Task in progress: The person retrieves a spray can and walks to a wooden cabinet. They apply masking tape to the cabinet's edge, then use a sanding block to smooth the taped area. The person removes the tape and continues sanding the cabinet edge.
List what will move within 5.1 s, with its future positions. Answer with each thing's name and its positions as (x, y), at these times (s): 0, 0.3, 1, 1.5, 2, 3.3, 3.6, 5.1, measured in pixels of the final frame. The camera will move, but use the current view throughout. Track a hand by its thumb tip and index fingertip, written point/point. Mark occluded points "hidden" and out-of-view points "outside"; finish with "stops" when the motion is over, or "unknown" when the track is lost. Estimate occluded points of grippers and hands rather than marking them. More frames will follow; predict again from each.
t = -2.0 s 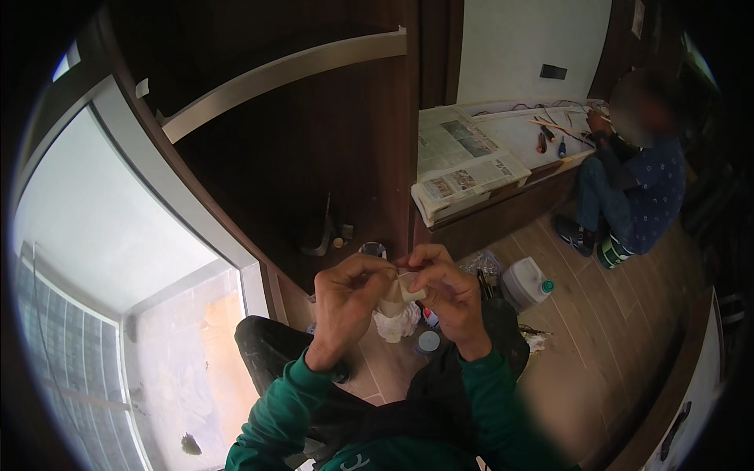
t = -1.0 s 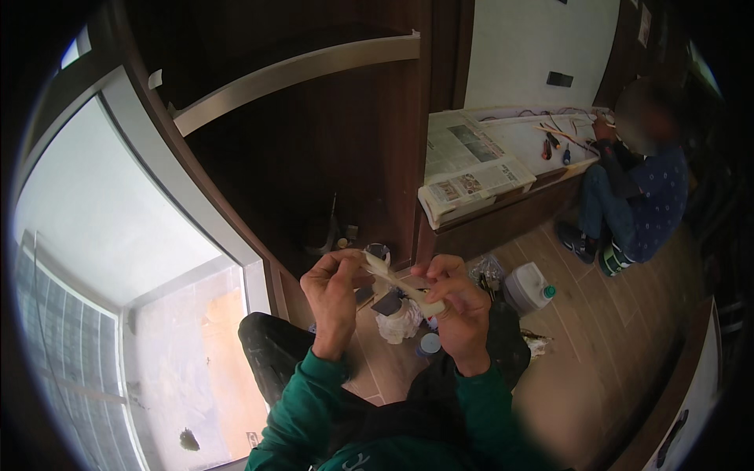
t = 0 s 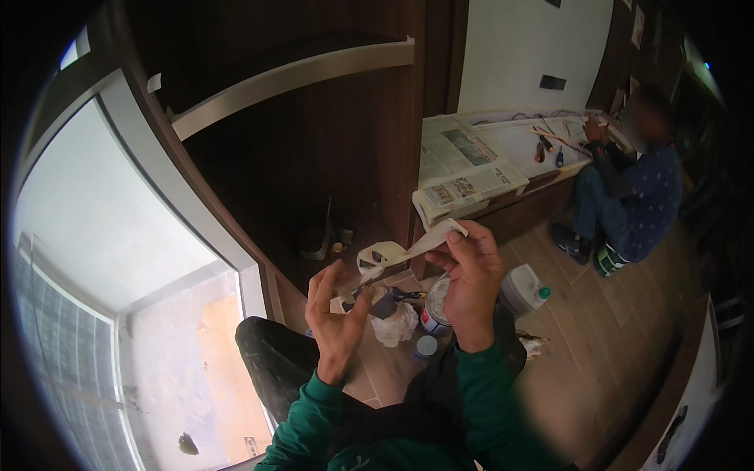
strip of masking tape: (403, 254) (410, 255) (420, 268) (445, 274) (449, 260) (401, 279) (304, 176) (269, 98)
left hand: (367, 287)/(346, 263) (363, 287)/(359, 278) (362, 293)/(372, 314) (414, 325)/(412, 333) (382, 323)/(377, 332) (374, 194)/(377, 189) (207, 155)/(208, 150) (184, 127)/(183, 128)
right hand: (454, 233)/(454, 220) (456, 233)/(458, 218) (471, 232)/(476, 217) (483, 223)/(486, 212) (531, 215)/(536, 207) (386, 219)/(383, 197) (328, 176)/(332, 185) (270, 84)/(284, 83)

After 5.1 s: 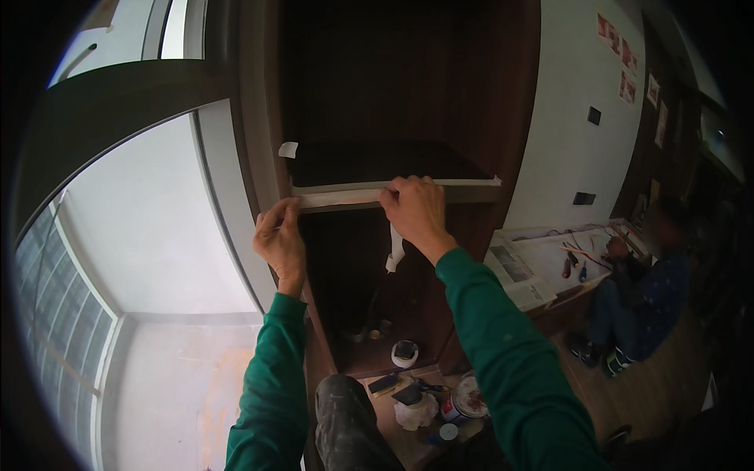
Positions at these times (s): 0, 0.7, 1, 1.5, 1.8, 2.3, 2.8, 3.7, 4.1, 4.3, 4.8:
strip of masking tape: (368, 195) (371, 204) (395, 191) (422, 196) stops
left hand: (297, 200)/(293, 200) (297, 202)/(289, 207) (286, 193)/(272, 197) (324, 290)/(317, 287) (427, 379)/(422, 372) (425, 410)/(419, 403) (523, 394)/(509, 391) (584, 423)/(565, 426) (650, 450)/(633, 453) unknown
right hand: (384, 191)/(393, 192) (391, 198)/(405, 205) (412, 189)/(424, 192) (502, 370)/(507, 368) (500, 424)/(513, 414) (494, 429)/(506, 418) outside outside unknown

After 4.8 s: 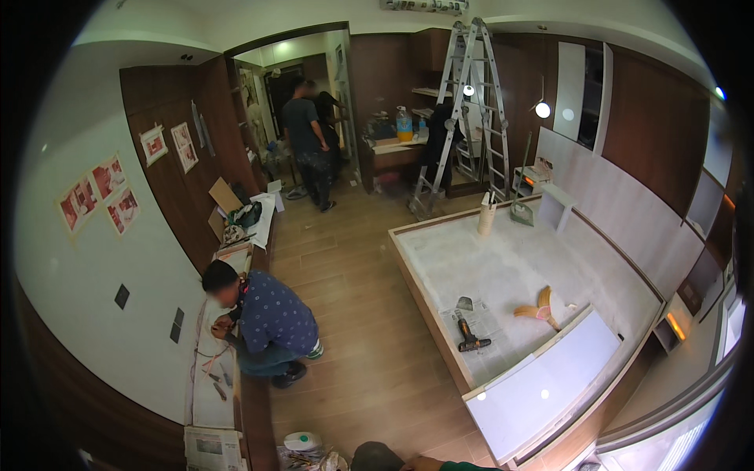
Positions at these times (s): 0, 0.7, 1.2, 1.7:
left hand: outside (354, 426)/(353, 426) (322, 365)/(325, 366) (339, 353)/(344, 350)
right hand: outside (413, 394)/(413, 403) (392, 358)/(394, 367) (384, 292)/(385, 303)

